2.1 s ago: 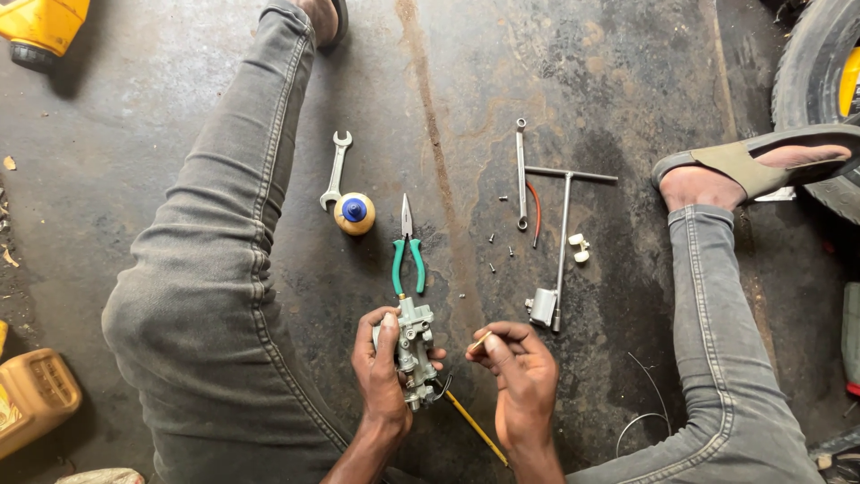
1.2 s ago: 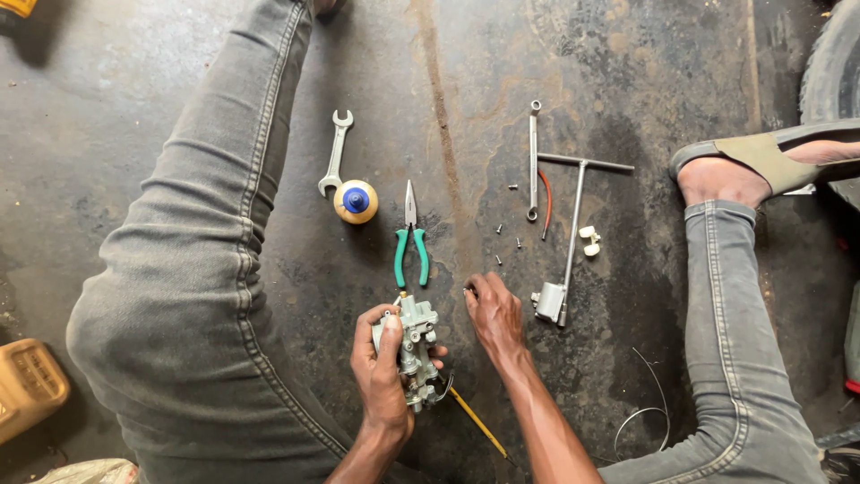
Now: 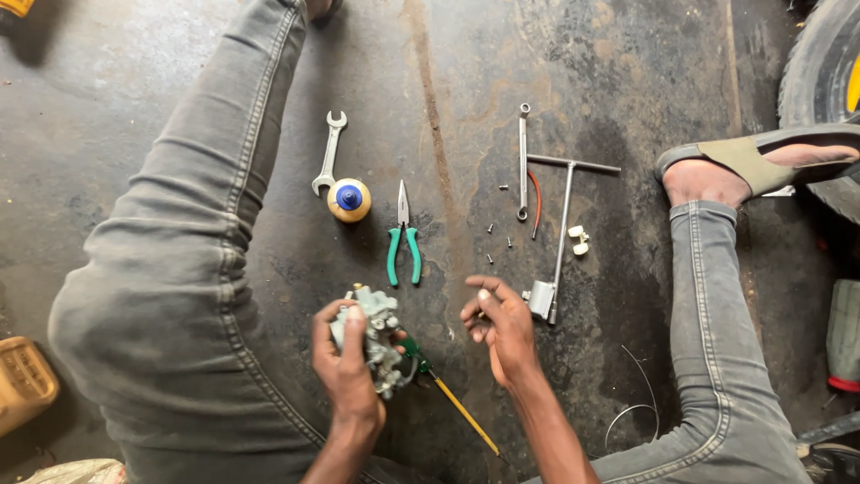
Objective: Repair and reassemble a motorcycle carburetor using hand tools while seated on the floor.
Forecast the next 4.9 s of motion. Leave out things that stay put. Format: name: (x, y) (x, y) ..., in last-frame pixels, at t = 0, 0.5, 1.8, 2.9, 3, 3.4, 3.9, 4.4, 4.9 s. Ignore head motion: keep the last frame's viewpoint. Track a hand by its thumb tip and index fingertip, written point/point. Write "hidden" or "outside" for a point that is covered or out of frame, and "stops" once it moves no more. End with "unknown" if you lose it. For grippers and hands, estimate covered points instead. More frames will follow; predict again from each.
grey metal carburetor: (375, 339) (378, 337) (410, 336) stops
left hand: (353, 311)/(356, 302) (355, 309)/(357, 299) (396, 309)/(393, 301) stops
right hand: (483, 292)/(468, 288) (480, 317)/(469, 321) (447, 328)/(447, 317) (444, 328)/(448, 316) (461, 316)/(467, 304) (480, 335)/(448, 318) (462, 334)/(455, 306) (474, 329)/(478, 311) (466, 333)/(467, 314)

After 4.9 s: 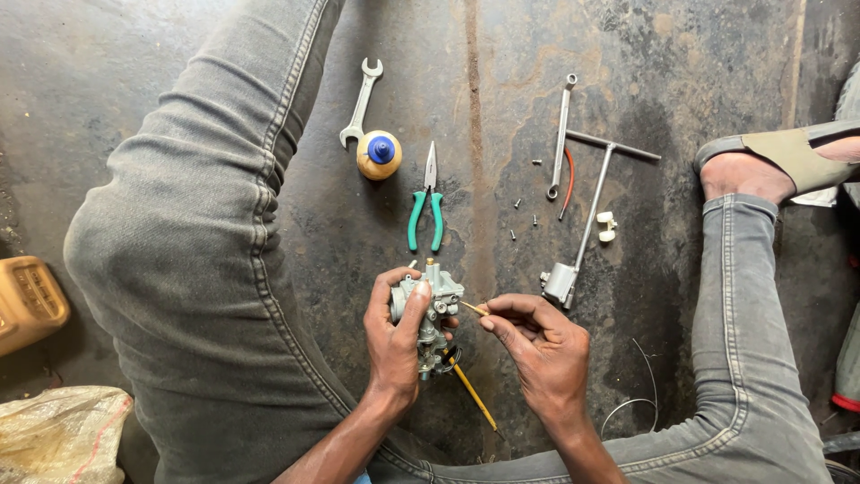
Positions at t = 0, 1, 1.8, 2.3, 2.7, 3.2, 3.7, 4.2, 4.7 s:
brass adjusting screw: (474, 309) (468, 306) (462, 301) (459, 301) (462, 302) hidden hidden hidden (461, 304)
right hand: (490, 321)/(493, 302) (476, 317)/(482, 304) (470, 311)/(474, 297) (470, 310)/(469, 295) (466, 309)/(474, 295) (480, 318)/(468, 295) (472, 318)/(463, 295) (470, 315)/(466, 298) (459, 314)/(470, 301)

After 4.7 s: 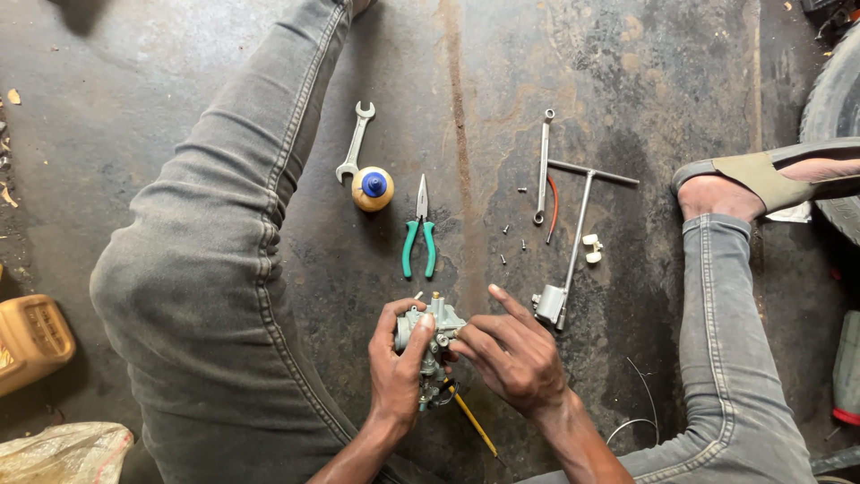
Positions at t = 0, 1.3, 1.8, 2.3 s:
grey metal carburetor: (433, 348) (399, 315) (403, 309) (404, 306)
left hand: (426, 317)/(426, 307) (400, 304)/(385, 285) (407, 301)/(393, 282) (417, 300)/(396, 282)
right hand: (455, 344)/(464, 330) (461, 377)/(470, 361) unknown

